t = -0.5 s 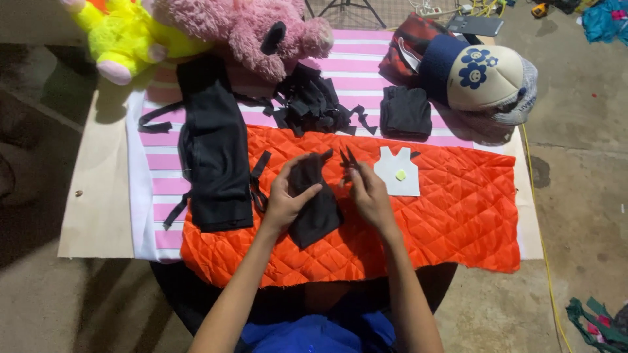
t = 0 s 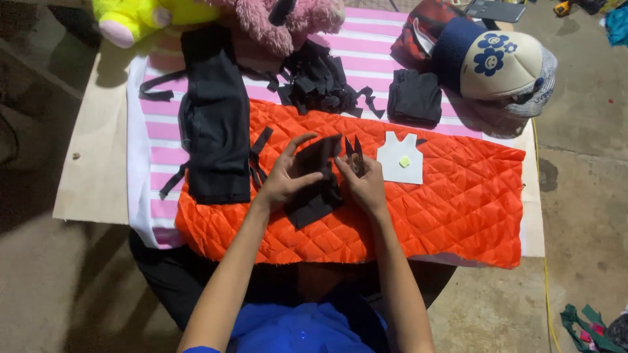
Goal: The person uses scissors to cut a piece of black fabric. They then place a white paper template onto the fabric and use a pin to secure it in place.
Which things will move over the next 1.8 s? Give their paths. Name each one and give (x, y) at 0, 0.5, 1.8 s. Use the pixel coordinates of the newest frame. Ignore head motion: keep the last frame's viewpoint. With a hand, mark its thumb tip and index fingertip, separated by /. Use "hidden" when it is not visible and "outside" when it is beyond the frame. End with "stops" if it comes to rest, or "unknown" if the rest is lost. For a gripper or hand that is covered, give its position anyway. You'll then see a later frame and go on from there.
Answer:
right hand: (335, 160)/(339, 166) (332, 166)/(342, 178) (338, 155)/(339, 158)

